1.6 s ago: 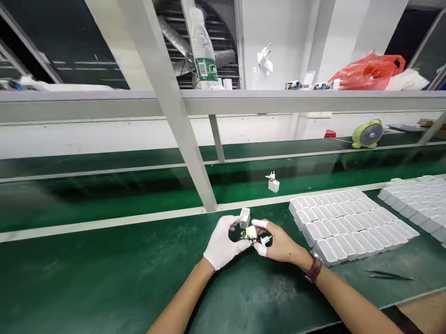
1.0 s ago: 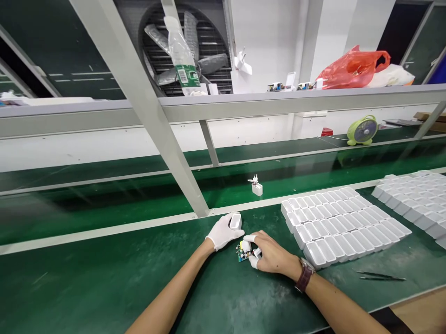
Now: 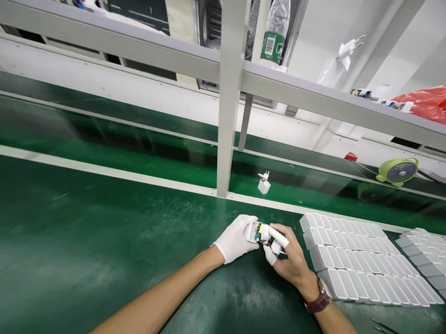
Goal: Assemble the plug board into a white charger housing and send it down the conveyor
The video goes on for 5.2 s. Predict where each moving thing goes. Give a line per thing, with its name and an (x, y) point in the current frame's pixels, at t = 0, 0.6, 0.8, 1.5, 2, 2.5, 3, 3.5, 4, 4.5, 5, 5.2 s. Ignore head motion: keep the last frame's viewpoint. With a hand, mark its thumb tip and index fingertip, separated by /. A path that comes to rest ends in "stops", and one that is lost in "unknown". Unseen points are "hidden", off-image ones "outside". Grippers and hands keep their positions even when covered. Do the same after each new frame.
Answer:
circuit board with white plug cap: (266, 236) (264, 238) (264, 238) (262, 237) (262, 238) (262, 236) (251, 241) (247, 233) (249, 232) (251, 231) (253, 231) (248, 236)
white charger housing: (252, 232) (252, 239) (252, 237) (252, 237) (251, 238) (251, 236) (252, 239) (252, 241) (258, 240) stops
left hand: (258, 246)/(257, 220) (261, 249)/(260, 225) (261, 249)/(259, 226) (262, 246)/(259, 232) (259, 246)/(258, 229) (257, 246)/(257, 225) unknown
right hand: (272, 246)/(271, 230) (270, 249)/(268, 233) (270, 249)/(268, 233) (270, 250)/(267, 233) (269, 250)/(267, 233) (268, 250)/(268, 231) (273, 248)/(267, 234) (266, 249)/(260, 239) (264, 250)/(259, 242) (264, 250)/(262, 252) (264, 248)/(262, 234) (263, 248)/(260, 234)

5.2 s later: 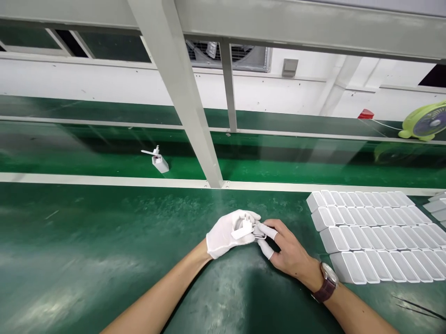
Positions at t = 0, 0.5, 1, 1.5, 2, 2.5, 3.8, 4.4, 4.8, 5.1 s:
left hand: (257, 239)/(257, 218) (257, 237)/(254, 221) (256, 237)/(254, 221) (256, 236)/(255, 221) (256, 237)/(256, 220) (257, 236)/(256, 222) (257, 233)/(256, 222) (260, 230)/(258, 222) (254, 247)/(259, 224) (251, 239)/(256, 219)
right hand: (263, 240)/(256, 226) (263, 239)/(254, 225) (263, 241)/(257, 228) (262, 242)/(257, 223) (263, 241)/(259, 228) (257, 244)/(254, 225) (261, 242)/(252, 234) (261, 241)/(253, 233) stops

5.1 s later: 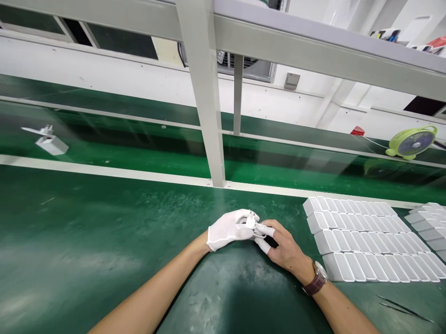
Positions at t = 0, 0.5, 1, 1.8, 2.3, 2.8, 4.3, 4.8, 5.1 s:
circuit board with white plug cap: (250, 224) (244, 226) (244, 226) (258, 214) (253, 221) (249, 227) (256, 213) stops
left hand: (254, 235)/(258, 218) (246, 244)/(251, 226) (247, 242)/(252, 223) (262, 232)/(257, 216) (244, 210)/(246, 199) (254, 225)/(255, 213) (258, 231)/(258, 213) (257, 229)/(258, 214) (254, 229)/(250, 202)
right hand: (261, 240)/(256, 227) (261, 241)/(260, 228) (261, 240)/(254, 229) (269, 222)/(261, 219) (260, 241)/(253, 233) (261, 240)/(255, 229) (270, 224)/(263, 220) (269, 223)/(262, 223) (263, 233)/(261, 221)

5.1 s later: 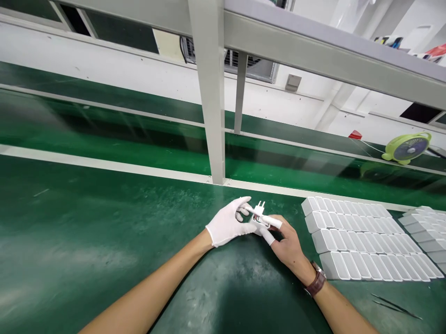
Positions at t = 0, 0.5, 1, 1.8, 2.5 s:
circuit board with white plug cap: (257, 212) (257, 219) (254, 224) (249, 224) (247, 203)
white charger housing: (259, 225) (260, 230) (262, 233) (259, 230) (255, 205)
left hand: (254, 227)/(251, 200) (250, 230)/(250, 209) (249, 227)/(243, 225) (247, 232)/(249, 219) (256, 210)/(249, 199)
right hand: (263, 231)/(261, 219) (262, 237)/(258, 226) (265, 238)/(259, 226) (265, 239)/(260, 230) (270, 237)/(275, 216)

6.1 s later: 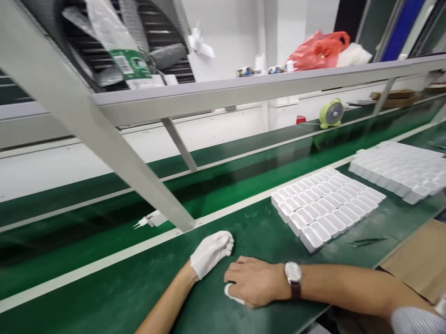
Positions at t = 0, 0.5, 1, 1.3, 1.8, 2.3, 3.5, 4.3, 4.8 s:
white charger housing: (297, 225) (310, 243) (250, 217) (217, 226) stops
left hand: (231, 237)/(232, 240) (316, 256)/(316, 249) (253, 225)/(251, 225) (216, 231)/(214, 229) (233, 249)/(234, 244) (242, 261)/(242, 246) (240, 254)/(242, 246) (217, 233)/(218, 228) unknown

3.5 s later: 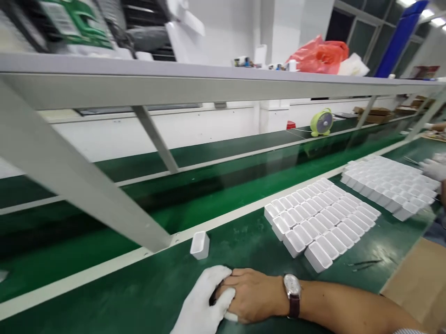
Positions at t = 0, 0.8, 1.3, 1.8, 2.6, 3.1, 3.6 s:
left hand: (226, 286)/(228, 274) (196, 259)/(198, 250) unknown

